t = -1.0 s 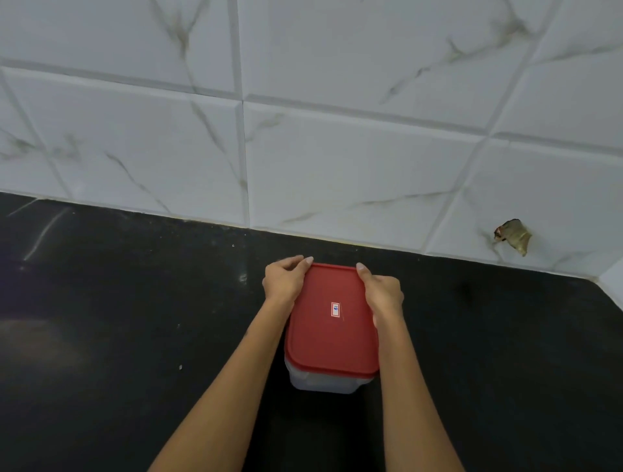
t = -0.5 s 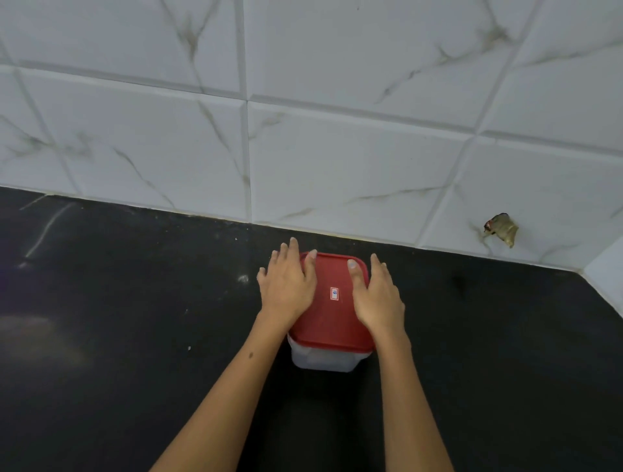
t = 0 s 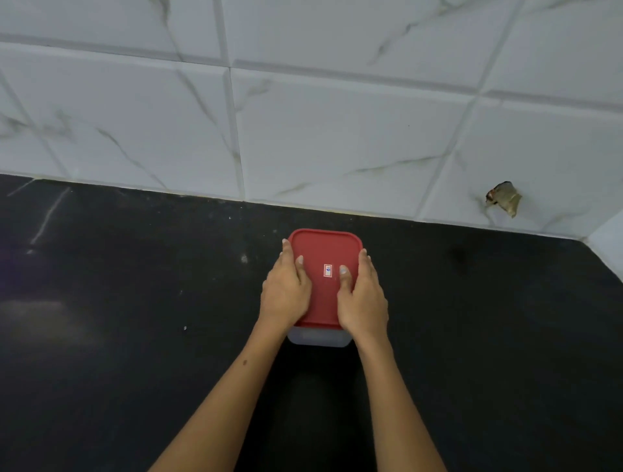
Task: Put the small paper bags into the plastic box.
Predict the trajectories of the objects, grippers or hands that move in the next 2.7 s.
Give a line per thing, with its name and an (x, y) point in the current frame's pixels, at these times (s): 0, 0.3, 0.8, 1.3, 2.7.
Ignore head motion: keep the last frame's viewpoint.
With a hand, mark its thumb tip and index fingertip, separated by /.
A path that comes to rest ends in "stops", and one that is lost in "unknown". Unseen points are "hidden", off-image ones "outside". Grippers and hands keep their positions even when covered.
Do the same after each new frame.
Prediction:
clear plastic box with red lid: (323, 285) (331, 290) (410, 322) stops
white plastic spoon: hidden outside outside outside (457, 331)
left hand: (300, 256)/(284, 237) (298, 260)/(288, 244) (371, 290)/(355, 271) (588, 327)/(589, 323) (483, 337)/(498, 343)
right hand: (345, 264)/(366, 244) (372, 279)/(376, 248) (458, 306)/(454, 276) outside (469, 353)/(466, 344)

